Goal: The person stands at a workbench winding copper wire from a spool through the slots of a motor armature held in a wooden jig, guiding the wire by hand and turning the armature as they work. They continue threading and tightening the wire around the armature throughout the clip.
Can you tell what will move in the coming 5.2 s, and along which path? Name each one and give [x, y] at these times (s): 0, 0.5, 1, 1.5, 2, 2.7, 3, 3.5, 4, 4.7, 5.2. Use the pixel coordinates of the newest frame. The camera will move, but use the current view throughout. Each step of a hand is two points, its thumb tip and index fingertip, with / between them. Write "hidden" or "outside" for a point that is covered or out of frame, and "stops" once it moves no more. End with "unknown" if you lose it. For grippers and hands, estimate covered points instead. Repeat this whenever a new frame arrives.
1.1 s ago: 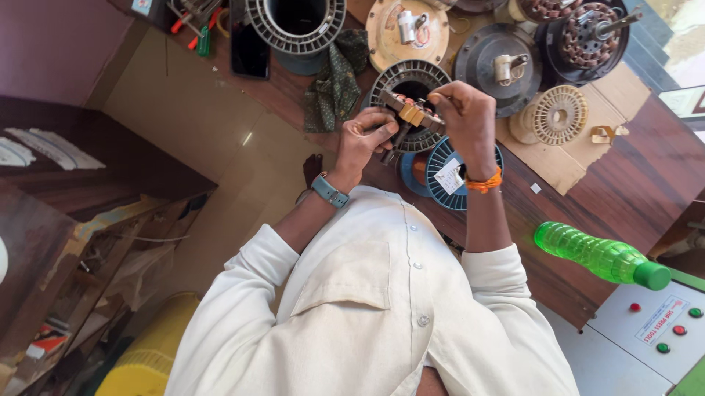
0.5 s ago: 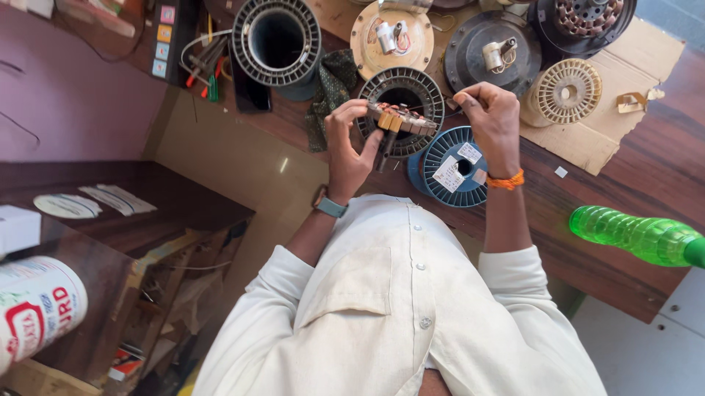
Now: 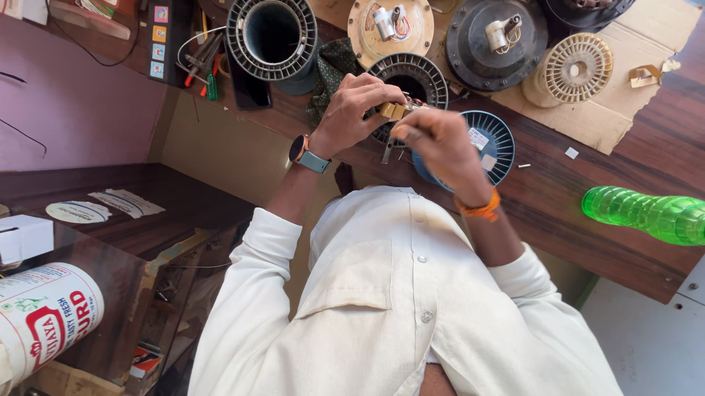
motor armature with copper windings: [401, 110] [405, 108] [394, 104] [406, 100] [403, 111] [393, 106] [393, 106] [402, 102] [404, 109] [403, 108] [389, 102]
thin copper wire strand: [393, 132] [392, 151] [393, 93] [436, 77] [429, 115] [387, 161] [386, 99] [417, 85] [446, 92] [394, 141] [401, 100]
left hand: [393, 116]/[402, 100] [389, 129]/[393, 105] [391, 122]/[394, 119] [410, 105]/[406, 111] [396, 124]/[395, 83] [388, 156]/[391, 147] [392, 128]/[393, 123] [402, 110]/[404, 109] [395, 119]/[384, 72] [388, 124]/[393, 102] [391, 129]/[391, 129]
right hand: [398, 132]/[397, 132] [401, 160]/[394, 155] [400, 83]/[399, 86] [447, 59]/[445, 61] [438, 109]/[432, 116] [388, 167]/[389, 163] [388, 94]/[392, 96] [420, 73]/[426, 73] [450, 84]/[450, 91] [399, 147]/[397, 144] [408, 100]/[411, 102]

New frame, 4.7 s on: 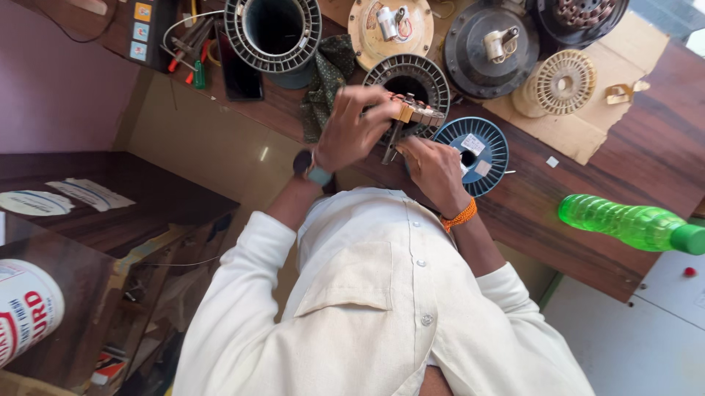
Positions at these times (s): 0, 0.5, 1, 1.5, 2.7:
motor armature with copper windings: [412, 112] [398, 105] [407, 107] [416, 112] [405, 104]
thin copper wire strand: [397, 144] [408, 103] [426, 88] [463, 110] [416, 105]
left hand: [392, 127]/[401, 105] [394, 132]/[392, 131] [405, 115]/[401, 120] [409, 121]/[415, 79] [395, 127]/[397, 125]
right hand: [401, 150]/[400, 147] [418, 104]/[421, 106] [434, 80]/[440, 82] [471, 102]/[468, 110] [427, 103]/[432, 107]

